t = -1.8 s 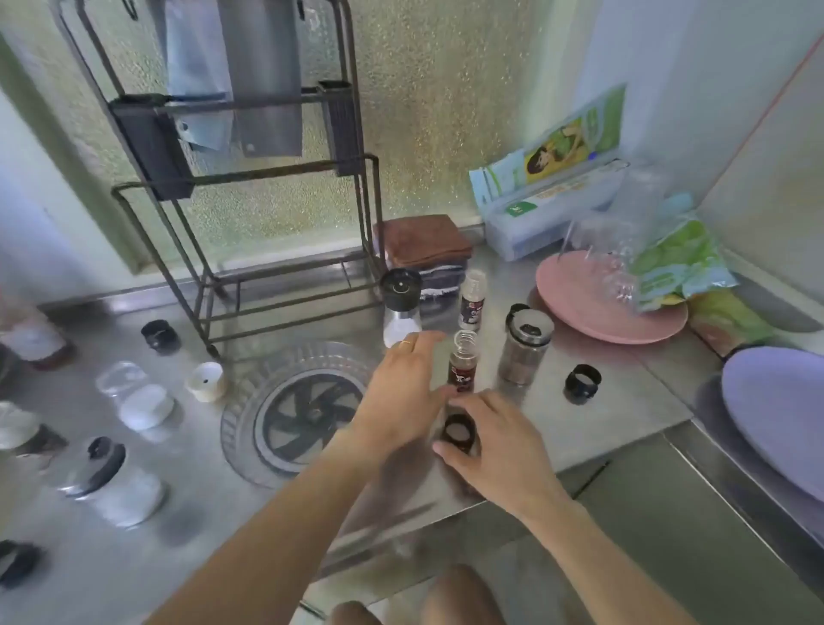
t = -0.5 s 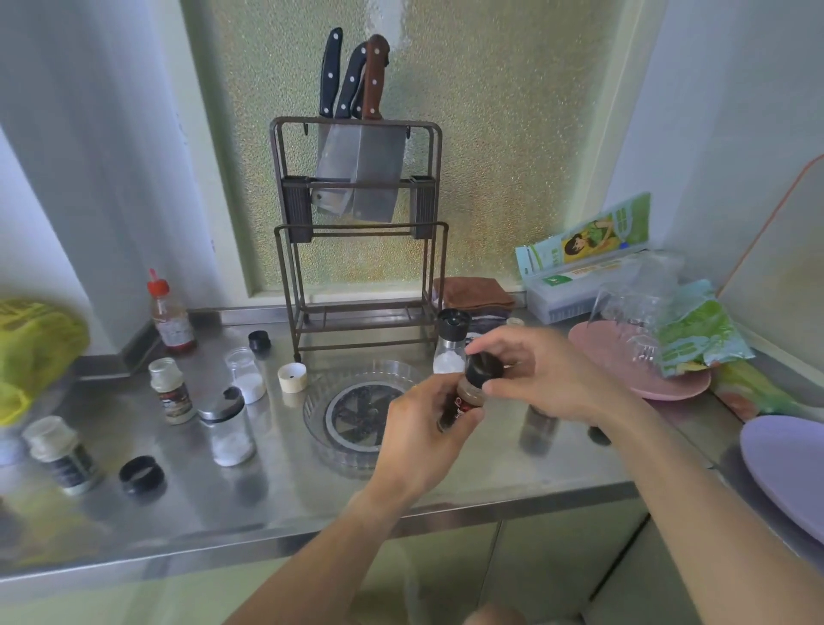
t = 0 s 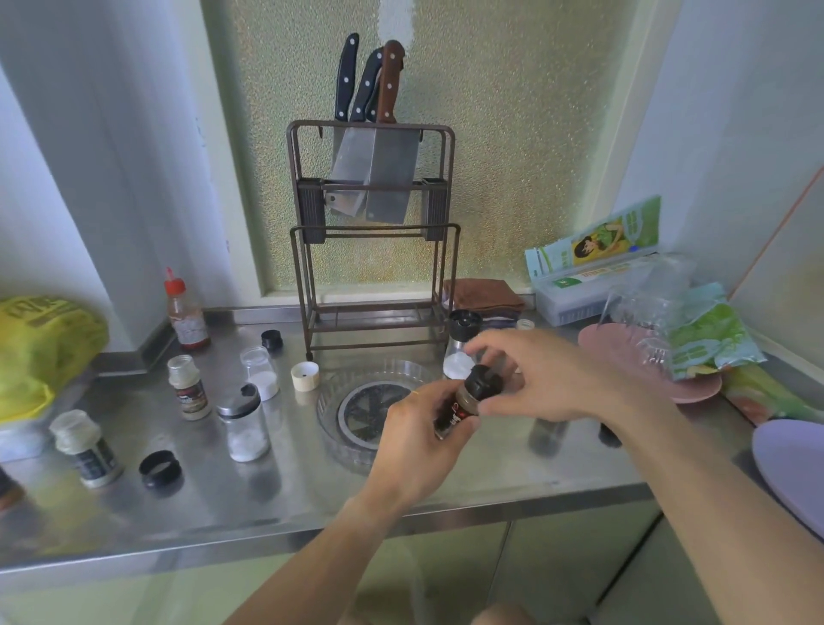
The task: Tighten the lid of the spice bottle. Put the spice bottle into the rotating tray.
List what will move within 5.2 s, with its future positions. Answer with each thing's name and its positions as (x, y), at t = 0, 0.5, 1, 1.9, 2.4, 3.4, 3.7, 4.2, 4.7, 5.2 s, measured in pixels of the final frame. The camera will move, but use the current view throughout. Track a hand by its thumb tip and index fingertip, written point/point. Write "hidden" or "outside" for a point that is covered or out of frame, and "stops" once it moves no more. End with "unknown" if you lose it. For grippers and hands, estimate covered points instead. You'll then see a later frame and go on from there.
spice bottle with red and black label: (463, 403) (458, 407) (457, 416) (503, 418) (505, 429) stops
black bottle cap: (484, 381) (479, 386) (480, 388) (515, 390) (512, 399) stops
small spice bottle with black label: (525, 325) (525, 325) (525, 325) (525, 325) (525, 325) (536, 336) (515, 305) (405, 360) (365, 381) (366, 396)
black bottle cap: (610, 436) (610, 436) (610, 436) (610, 436) (610, 436) (621, 394) (595, 296) (434, 329) (408, 355) (403, 374)
left hand: (475, 418)/(471, 395) (471, 419)/(468, 392) (474, 419)/(468, 394) (510, 418)/(507, 398) (484, 423)/(499, 377) (536, 335)/(538, 315) (522, 321)/(503, 278) (421, 368)/(420, 332) (390, 386)/(389, 351) (385, 402)/(382, 368)
right hand: (473, 401)/(464, 360) (465, 409)/(455, 356) (462, 409)/(461, 365) (502, 402)/(519, 373) (512, 410)/(535, 372) (620, 397)/(619, 376) (581, 304)/(592, 274) (440, 354)/(441, 317) (406, 370)/(400, 343) (393, 379)/(395, 362)

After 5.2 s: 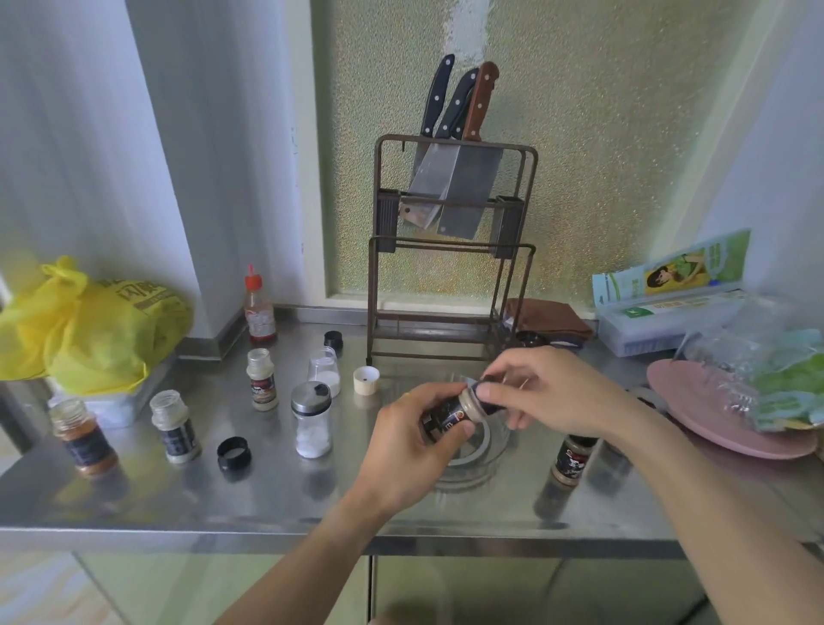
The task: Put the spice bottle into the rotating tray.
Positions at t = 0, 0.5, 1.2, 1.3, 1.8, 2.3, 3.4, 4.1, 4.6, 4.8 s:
small spice bottle with black label: (451, 414) (457, 423) (526, 381) (534, 384) (539, 431) stops
black bottle cap: (488, 396) (492, 403) (542, 355) (549, 364) (544, 398) stops
spice bottle with dark blue label: (175, 428) (175, 428) (175, 428) (175, 428) (175, 428) (175, 428) (272, 418) (446, 424) (485, 430) (490, 434)
black bottle cap: (233, 454) (233, 454) (233, 454) (233, 454) (233, 454) (233, 454) (288, 367) (476, 399) (514, 409) (518, 415)
left hand: (464, 421)/(461, 386) (471, 435)/(464, 402) (534, 390)/(524, 364) (534, 395)/(537, 372) (508, 417)/(518, 398) (207, 442)/(204, 427) (296, 437)/(274, 413) (466, 438)/(464, 402) (508, 439)/(505, 414) (510, 446)/(508, 416)
right hand: (477, 399)/(477, 382) (475, 398)/(481, 390) (524, 376)/(522, 346) (537, 379)/(534, 350) (542, 412)/(543, 396) (288, 455)/(288, 431) (277, 381)/(279, 355) (474, 414)/(464, 393) (514, 421)/(499, 386) (512, 430)/(499, 388)

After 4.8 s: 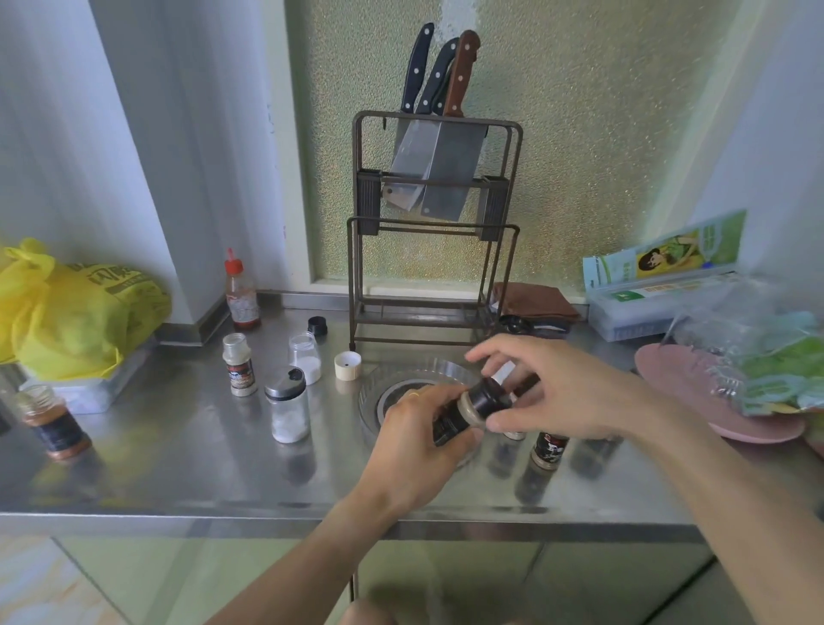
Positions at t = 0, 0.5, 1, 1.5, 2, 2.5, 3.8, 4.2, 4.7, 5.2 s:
spice bottle with dark blue label: (457, 417) (460, 427) (507, 442) (627, 462) (597, 451) stops
black bottle cap: (488, 398) (491, 407) (524, 413) (650, 431) (611, 419) hidden hidden (613, 419) stops
clear salt jar: (304, 357) (304, 357) (304, 357) (304, 357) (304, 357) (304, 357) (304, 302) (358, 384) (355, 456) (350, 468)
cream jar lid: (348, 366) (348, 366) (348, 366) (348, 366) (348, 366) (348, 366) (360, 283) (393, 340) (393, 426) (384, 439)
left hand: (479, 429)/(478, 399) (485, 440)/(483, 405) (527, 462)/(510, 428) (554, 471)/(554, 441) (519, 455)/(521, 432) (310, 411)/(302, 396) (319, 315)/(298, 284) (382, 395)/(368, 349) (387, 470)/(381, 420) (373, 490)/(371, 436)
right hand: (478, 413)/(469, 371) (480, 431)/(474, 387) (498, 446)/(527, 414) (617, 455)/(652, 447) (591, 460)/(623, 435) (377, 373)/(383, 352) (349, 286)/(360, 272) (388, 361)/(385, 312) (390, 447)/(379, 403) (370, 465)/(371, 417)

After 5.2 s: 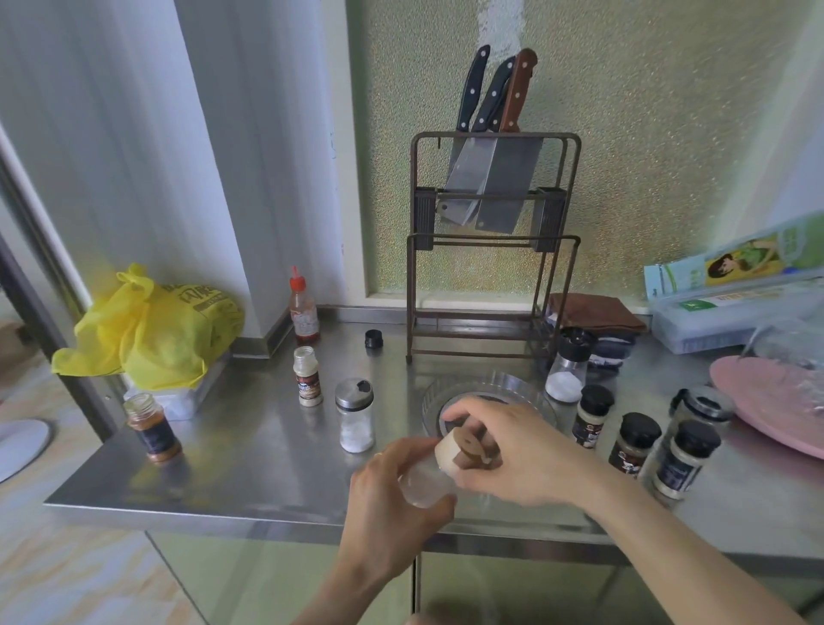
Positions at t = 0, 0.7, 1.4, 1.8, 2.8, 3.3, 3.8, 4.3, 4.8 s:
black bottle cap: (596, 399) (596, 399) (596, 399) (596, 399) (591, 387) stops
clear salt jar: (426, 479) (420, 474) (451, 435) (655, 324) (627, 396) stops
cream jar lid: (460, 452) (453, 447) (485, 400) (693, 284) (639, 368) stops
bottle of orange spice: (152, 429) (152, 429) (152, 429) (152, 429) (152, 429) (152, 429) (152, 429) (201, 410) (256, 389)
black bottle cap: (683, 400) (683, 400) (683, 400) (683, 400) (683, 400) (591, 364) (446, 308) (239, 377) (266, 352)
left hand: (449, 502)/(445, 449) (445, 497)/(439, 445) (484, 446)/(470, 399) (582, 405)/(573, 351) (597, 417)/(586, 390) (534, 392)/(543, 357) (306, 387)/(313, 361) (174, 420)/(147, 379) (267, 399)/(244, 379)
right hand: (449, 478)/(444, 430) (439, 465)/(440, 424) (458, 429)/(470, 381) (652, 312)/(677, 264) (690, 353)/(686, 360) unknown

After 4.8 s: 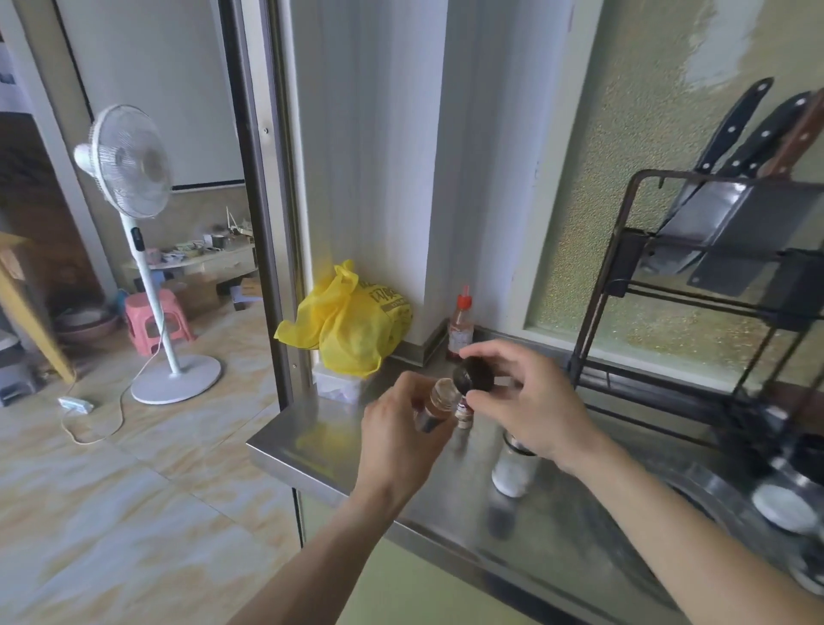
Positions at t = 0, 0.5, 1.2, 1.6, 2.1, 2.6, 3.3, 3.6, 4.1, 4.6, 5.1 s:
bottle of orange spice: (438, 403) (584, 468) (628, 520) (622, 525) (612, 528) (613, 537) (571, 527) stops
black bottle cap: (472, 375) (634, 450) (684, 511) (674, 521) (658, 512) (666, 519) (594, 497) (588, 492) (577, 486) stops
small spice bottle with red and white label: (463, 415) (463, 415) (463, 415) (463, 415) (463, 415) (463, 415) (463, 415) (463, 415) (463, 415) (466, 393) (491, 356)
black bottle cap: (526, 375) (526, 375) (526, 375) (526, 375) (526, 375) (526, 375) (526, 375) (526, 375) (526, 375) (530, 353) (535, 323)
left hand: (456, 420)/(438, 393) (621, 489)/(604, 451) (673, 550)/(656, 513) (670, 555)/(648, 518) (666, 561)/(643, 524) (670, 582)/(648, 545) (603, 554)/(586, 525) (596, 531)/(570, 505) (482, 478)/(501, 463) (483, 402)/(461, 372) (510, 371)/(495, 352)
right hand: (475, 401)/(460, 360) (616, 462)/(629, 453) (676, 539)/(667, 489) (655, 506)/(678, 510) (648, 516)/(656, 495) (645, 532)/(648, 493) (588, 508)/(587, 468) (575, 504)/(577, 470) (585, 398)/(579, 390) (541, 382)/(512, 362) (526, 332)/(527, 315)

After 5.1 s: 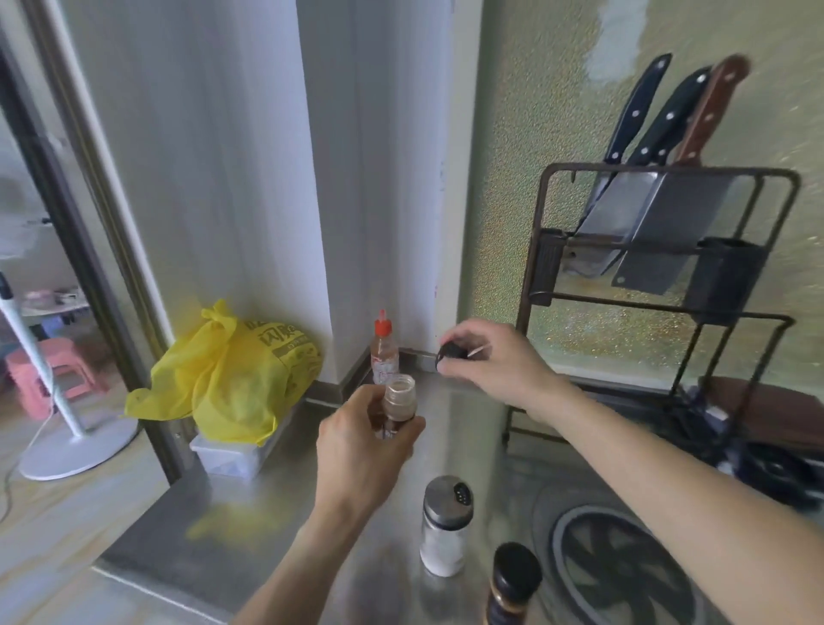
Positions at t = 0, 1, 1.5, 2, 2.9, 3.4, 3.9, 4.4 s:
small spice bottle with red and white label: (398, 406) outside outside outside outside outside outside outside
black bottle cap: (451, 354) outside outside outside outside outside stops
left hand: (421, 423)/(401, 401) outside outside outside outside outside outside (403, 431)/(398, 407)
right hand: (438, 370)/(437, 348) outside outside outside outside outside outside (476, 526)/(496, 464)

